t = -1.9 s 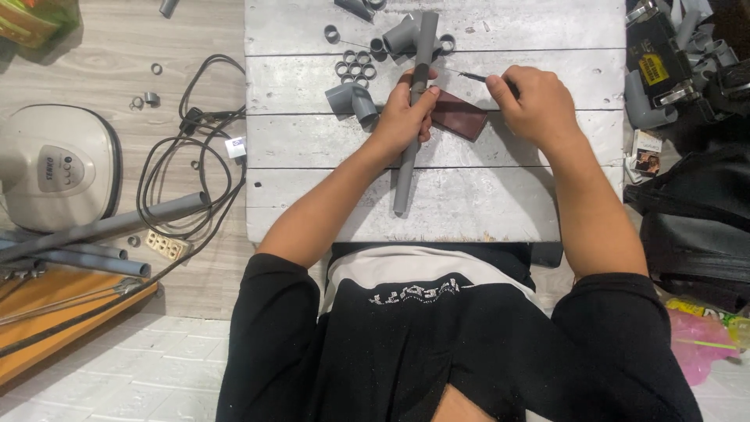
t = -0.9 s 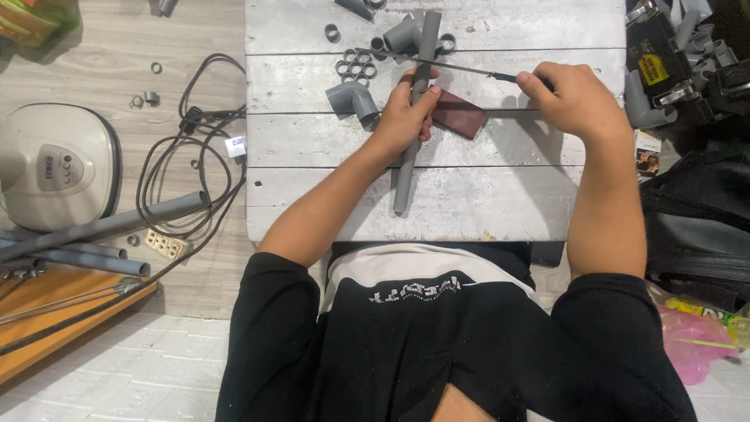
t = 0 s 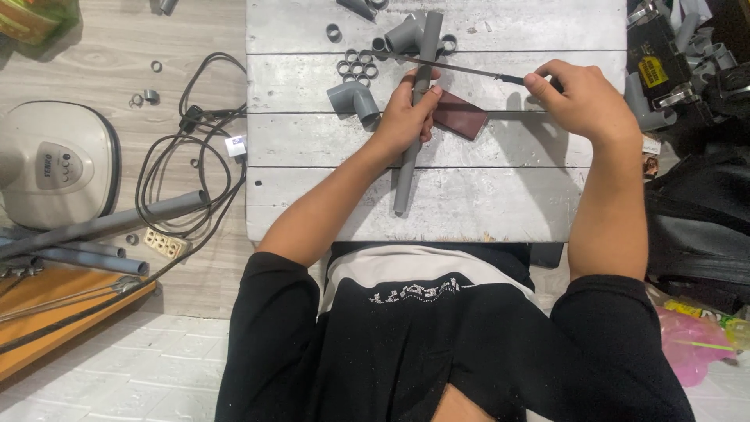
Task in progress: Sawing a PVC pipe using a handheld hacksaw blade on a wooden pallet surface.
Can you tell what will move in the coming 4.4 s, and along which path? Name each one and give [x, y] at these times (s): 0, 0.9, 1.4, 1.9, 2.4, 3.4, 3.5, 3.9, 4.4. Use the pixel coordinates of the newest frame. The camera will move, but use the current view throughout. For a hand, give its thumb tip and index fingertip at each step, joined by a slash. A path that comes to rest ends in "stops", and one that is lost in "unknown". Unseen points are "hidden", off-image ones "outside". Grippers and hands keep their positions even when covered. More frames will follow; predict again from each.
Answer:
hacksaw blade with black handle: [468, 69] [435, 63] [453, 62] [453, 62] [447, 61] [435, 63] [434, 62] [423, 61] [435, 62]
right hand: [529, 80]/[539, 81] [498, 83]/[511, 99] [521, 77]/[529, 97] [518, 77]/[521, 91] [511, 80]/[518, 95] [496, 85]/[499, 90] [496, 84]/[501, 89] [489, 87]/[492, 92] [496, 84]/[502, 98]

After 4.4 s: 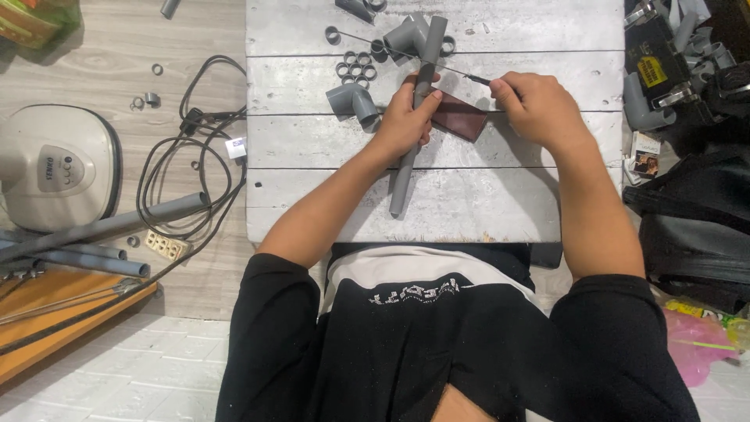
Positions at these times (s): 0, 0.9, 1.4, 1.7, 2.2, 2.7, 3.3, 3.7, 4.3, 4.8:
hacksaw blade with black handle: [434, 63] [444, 70] [419, 64] [423, 65] [435, 70] [448, 70] [429, 69] [421, 62] [450, 58] [425, 65]
left hand: [437, 94]/[438, 79] [439, 97]/[439, 80] [440, 101]/[440, 79] [440, 99]/[441, 80] [438, 96]/[439, 79] [436, 92]/[436, 78] [437, 93]/[433, 97] stops
right hand: [495, 85]/[500, 99] [506, 85]/[514, 99] [483, 91]/[496, 107] [485, 90]/[499, 107] [496, 89]/[507, 105] [512, 83]/[522, 99] [491, 89]/[508, 106] [481, 89]/[489, 88] [511, 80]/[515, 84] [480, 96]/[492, 98]

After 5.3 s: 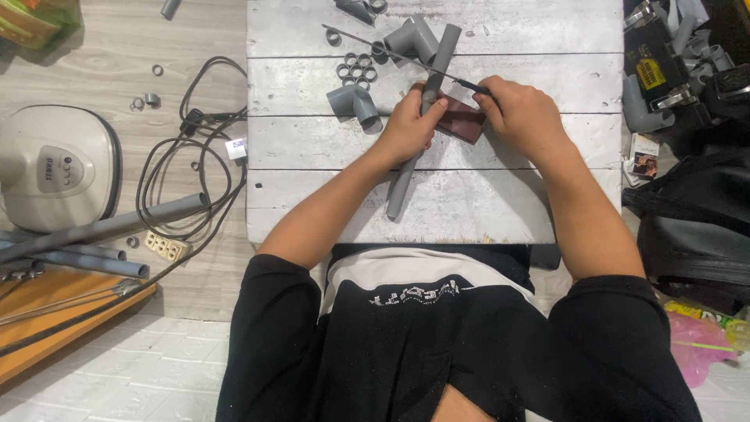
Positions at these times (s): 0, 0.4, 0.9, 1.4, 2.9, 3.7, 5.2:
right hand: [481, 95]/[484, 93] [480, 91]/[494, 104] [483, 92]/[495, 103] [479, 95]/[489, 102] [481, 98]/[493, 103] [480, 98]/[493, 106] [477, 95]/[485, 106]

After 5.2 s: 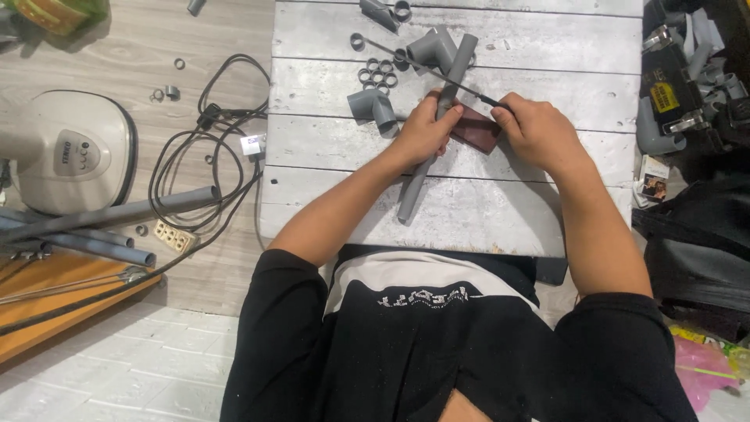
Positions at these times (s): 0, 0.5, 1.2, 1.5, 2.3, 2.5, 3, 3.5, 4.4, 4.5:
hacksaw blade with black handle: [449, 80] [446, 83] [441, 85] [441, 84] [443, 83] [444, 84] [455, 81] [565, 166] [593, 221] [589, 225]
right hand: [497, 107]/[503, 118] [499, 100]/[506, 118] [494, 107]/[506, 118] [494, 107]/[506, 118] [494, 107]/[505, 120] [494, 107]/[505, 120] [498, 102]/[512, 109] [550, 108]/[559, 101] [544, 141]/[553, 110] [546, 146]/[553, 112]

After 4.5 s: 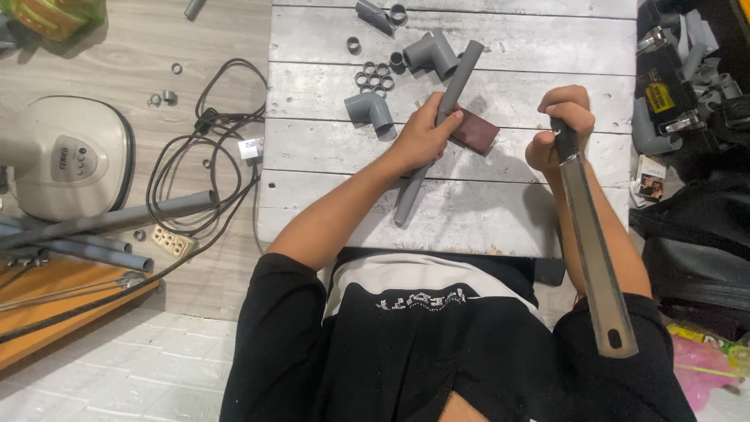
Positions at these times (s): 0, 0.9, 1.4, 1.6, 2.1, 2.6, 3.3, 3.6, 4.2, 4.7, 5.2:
hacksaw blade with black handle: [586, 225] [586, 235] [585, 236] [579, 233] [574, 232] [572, 230] [572, 229] [571, 228] [569, 224] [438, 72] [444, 75]
right hand: [542, 147]/[549, 113] [544, 152]/[552, 115] [542, 153]/[553, 115] [541, 152]/[550, 116] [538, 150]/[548, 115] [538, 150]/[547, 116] [537, 150]/[546, 114] [539, 150]/[546, 114] [536, 148]/[544, 112] [497, 106]/[508, 101] [501, 100]/[509, 98]

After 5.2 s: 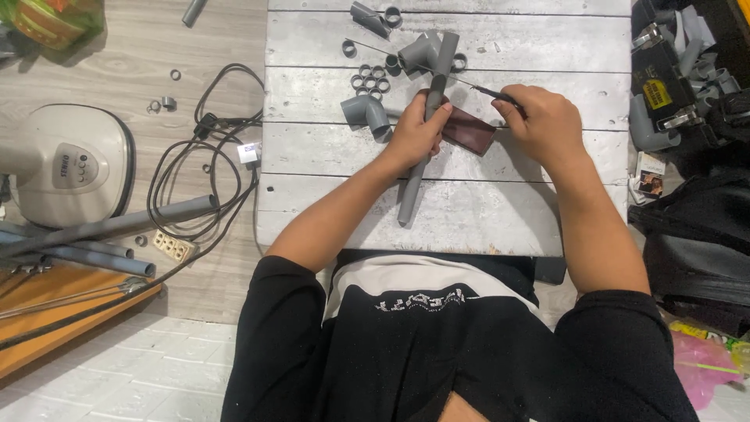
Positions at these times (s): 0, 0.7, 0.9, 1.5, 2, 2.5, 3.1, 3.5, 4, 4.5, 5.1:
right hand: [497, 98]/[505, 96] [501, 99]/[506, 94] [498, 100]/[502, 96] [495, 100]/[498, 98] [494, 102]/[497, 104] stops

